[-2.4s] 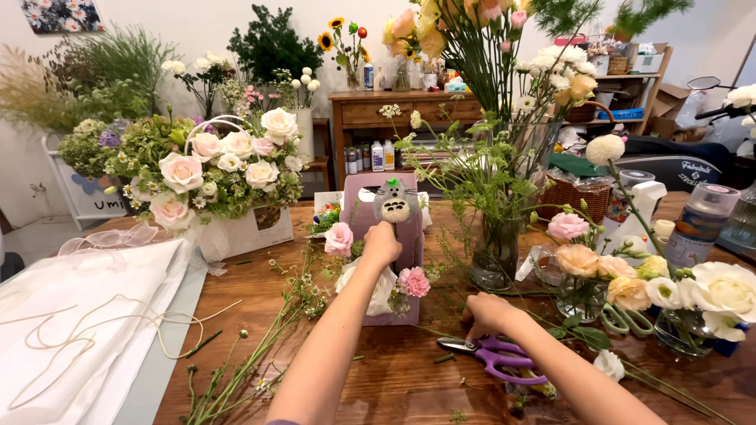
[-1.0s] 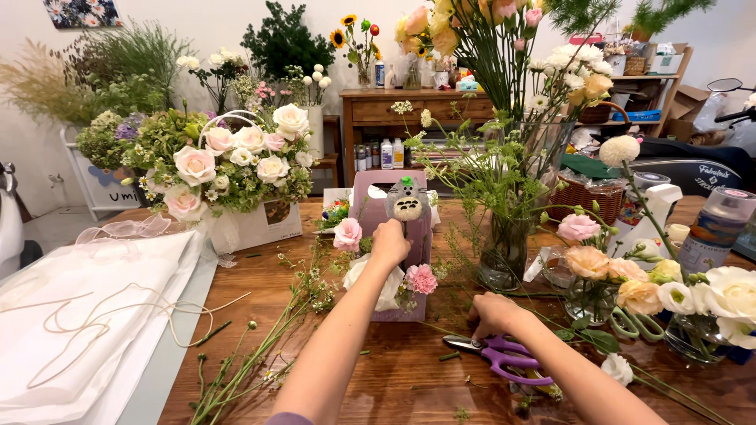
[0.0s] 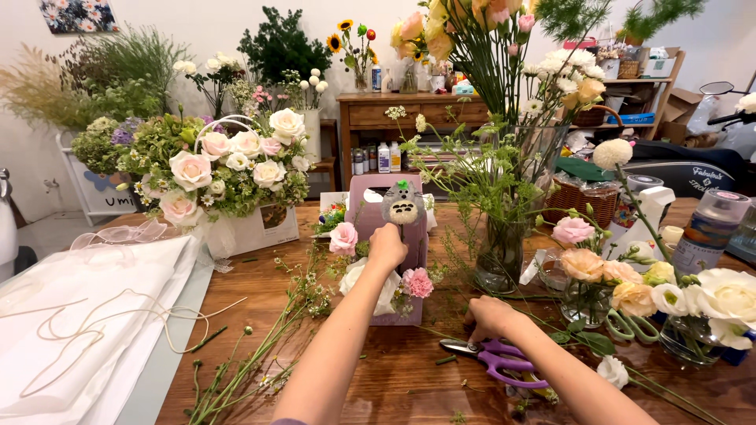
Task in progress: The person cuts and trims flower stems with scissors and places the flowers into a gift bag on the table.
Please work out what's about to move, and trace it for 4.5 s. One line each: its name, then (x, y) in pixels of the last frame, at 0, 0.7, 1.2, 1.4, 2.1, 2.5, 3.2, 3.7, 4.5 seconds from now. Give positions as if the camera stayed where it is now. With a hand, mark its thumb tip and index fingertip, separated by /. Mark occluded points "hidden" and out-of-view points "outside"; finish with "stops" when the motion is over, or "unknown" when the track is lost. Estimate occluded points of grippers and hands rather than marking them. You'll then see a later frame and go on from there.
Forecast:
grey Totoro plush on a stick: (403, 205) (400, 205) (385, 157) (451, 160) (429, 323) (429, 338) (430, 326) hidden hidden
purple-handled scissors: (495, 359) (495, 359) (495, 359) (495, 359) (504, 351) (532, 322) (554, 252) (585, 153) (639, 139)
feathery green fern branch: (591, 21) (591, 21) (591, 21) (591, 21) (591, 21) (591, 21) (591, 21) (591, 21) outside
left hand: (407, 247)/(394, 241) (405, 247)/(395, 245) (398, 196)/(398, 198) (433, 204)/(440, 199) (383, 351)/(382, 343) (407, 339)/(404, 327) (461, 200)/(457, 200) (471, 118)/(465, 122) (554, 73)/(568, 51)
right hand: (471, 344)/(469, 326) (472, 346)/(467, 325) (469, 346)/(465, 328) (469, 338)/(469, 323) (525, 369)/(493, 334) (537, 343)/(525, 309) (555, 268)/(547, 236) (587, 142)/(582, 124) (647, 114)/(624, 108)

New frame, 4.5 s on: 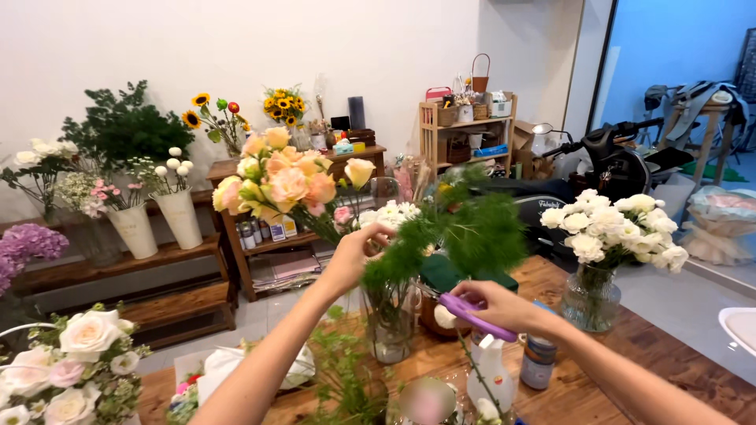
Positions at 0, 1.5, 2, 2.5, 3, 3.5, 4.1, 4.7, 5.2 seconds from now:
purple-handled scissors: (468, 313) (472, 305) (449, 274) (418, 263) (417, 243) (432, 302) (419, 248) (425, 251) (418, 286)
feathery green fern branch: (461, 234) (534, 216) (411, 159) (430, 169) (394, 130) (389, 111) (412, 126) (333, 59) hidden
left hand: (382, 260)/(391, 234) (424, 241)/(455, 232) (417, 203)/(417, 200) (404, 207)/(409, 187) (385, 201)/(386, 185) (416, 176)/(423, 162) (408, 147)/(422, 135) (344, 53)/(345, 33) (43, 107)/(82, 122)
right hand: (462, 324)/(445, 305) (462, 289)/(452, 279) (441, 282)/(444, 266) (413, 266)/(418, 246) (401, 252)/(414, 232) (412, 273)/(415, 307) (405, 223)/(406, 249) (409, 225)/(412, 259) (398, 262)/(393, 297)

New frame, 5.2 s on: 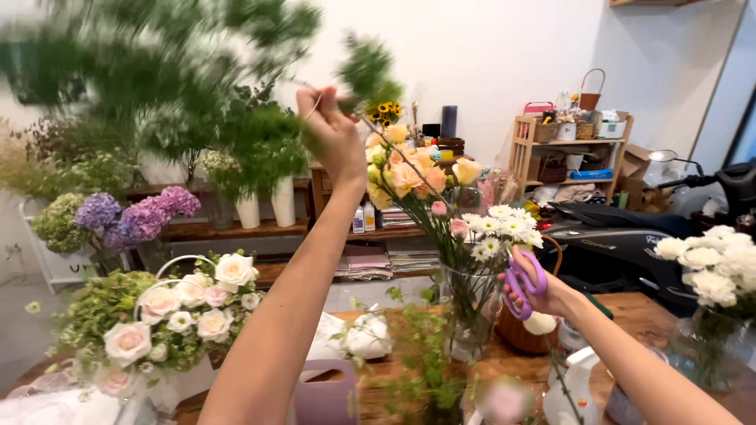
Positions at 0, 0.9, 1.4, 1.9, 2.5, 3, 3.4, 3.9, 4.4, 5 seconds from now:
purple-handled scissors: (521, 279) (421, 386) (350, 405) (243, 377) (235, 394) (258, 397) (274, 399) (229, 403) (224, 405) outside
feathery green fern branch: (207, 89) (61, 307) outside outside outside (53, 418) (90, 379) (91, 386) (118, 381) (206, 356)
left hand: (331, 85)/(340, 97) (143, 272)/(161, 267) (62, 317)/(70, 311) outside (77, 394)/(68, 385) (154, 384)/(152, 377) (172, 361)/(176, 356) (176, 372)/(178, 366) (191, 366)/(199, 374) (226, 406)/(217, 423)
right hand: (510, 250)/(497, 281) (430, 347)/(398, 370) (360, 365)/(329, 382) (238, 343)/(223, 377) (234, 353)/(214, 404) (261, 354)/(243, 399) (262, 394)/(262, 398) (220, 367)/(212, 412) (212, 374)/(212, 414) outside

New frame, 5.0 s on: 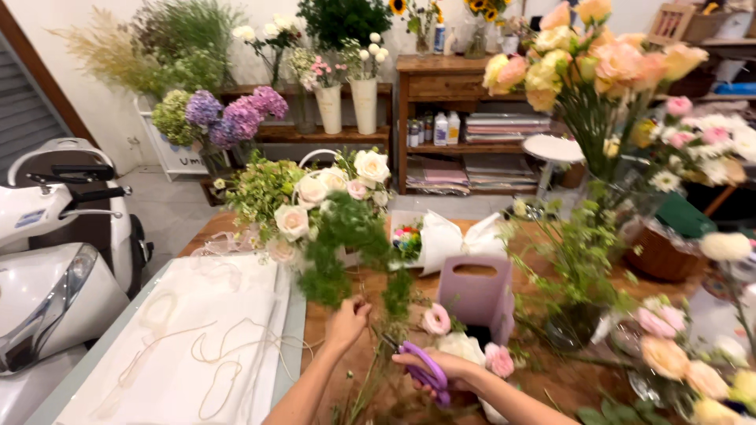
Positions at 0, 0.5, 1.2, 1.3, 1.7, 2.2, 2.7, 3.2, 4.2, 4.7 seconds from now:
purple-handled scissors: (418, 365) outside outside outside outside outside outside outside outside outside
feathery green fern branch: (348, 254) (385, 311) (372, 335) (369, 335) (369, 345) (374, 340) stops
left hand: (368, 299)/(363, 312) (387, 361)/(381, 375) (359, 384)/(352, 396) (359, 387)/(354, 392) (402, 376)/(401, 372) outside/(445, 400) outside/(447, 396) outside/(446, 404) (319, 401)/(311, 389) (328, 391)/(324, 385)
right hand: (390, 351)/(405, 370) outside outside outside outside outside/(496, 422) outside outside outside outside

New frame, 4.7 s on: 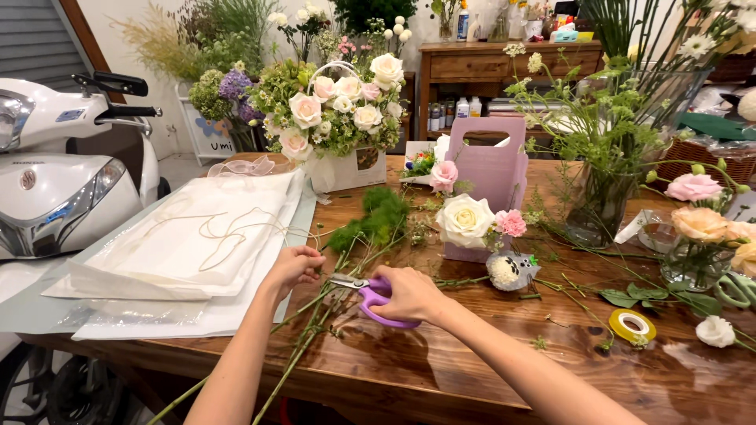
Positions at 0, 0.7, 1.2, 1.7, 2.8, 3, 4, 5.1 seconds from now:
purple-handled scissors: (377, 297) (365, 299) (528, 323) (540, 328) (540, 328) (540, 328) (540, 328) (513, 315)
thin stem with a small bud: hidden hidden (477, 233) (525, 249) (539, 230) (537, 233) hidden hidden
left hand: (323, 259)/(321, 258) (341, 240)/(337, 237) (473, 253)/(477, 247) (515, 270)/(518, 268) (465, 274)/(465, 271) (472, 272)/(471, 264) (380, 217)/(380, 211) (331, 265)/(333, 265)
right hand: (369, 310)/(369, 284) (364, 311)/(369, 289) (523, 332)/(508, 303) (516, 260)/(515, 255) (522, 238)/(521, 240) (521, 242)/(520, 243) (473, 266)/(473, 269) (518, 330)/(497, 291)

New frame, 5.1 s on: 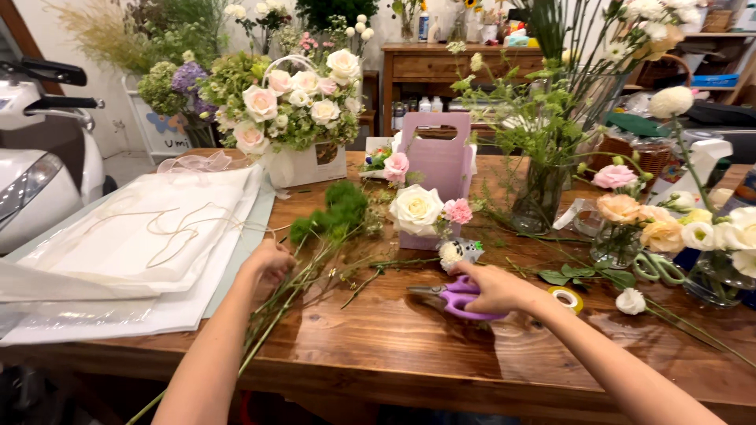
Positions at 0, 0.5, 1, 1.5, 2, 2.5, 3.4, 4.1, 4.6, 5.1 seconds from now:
purple-handled scissors: (461, 297) (364, 292) (335, 283) (324, 288) (321, 284) (344, 283) (499, 302) (507, 304) stops
thin stem with a small bud: hidden hidden hidden hidden hidden hidden (491, 236) (585, 263) (589, 248) (532, 231)
small green fern sprig: hidden hidden hidden hidden hidden (305, 216) (453, 281) (431, 302) (379, 265) (351, 234)
left hand: (292, 261)/(294, 262) (294, 260)/(285, 259) (299, 250)/(295, 251) (297, 247)/(298, 250) (295, 246)/(300, 249) (300, 237)/(298, 236) (456, 254)/(453, 255) (459, 289)/(444, 274) (388, 245)/(390, 246) (372, 223)/(379, 220)
right hand: (466, 312)/(448, 277) (360, 305)/(350, 280) (326, 291)/(333, 272) (316, 297)/(325, 277) (318, 295)/(323, 271) (336, 294)/(340, 272) (489, 306)/(487, 279) (560, 267)/(554, 260) (562, 249)/(564, 247) (505, 241)/(508, 234)

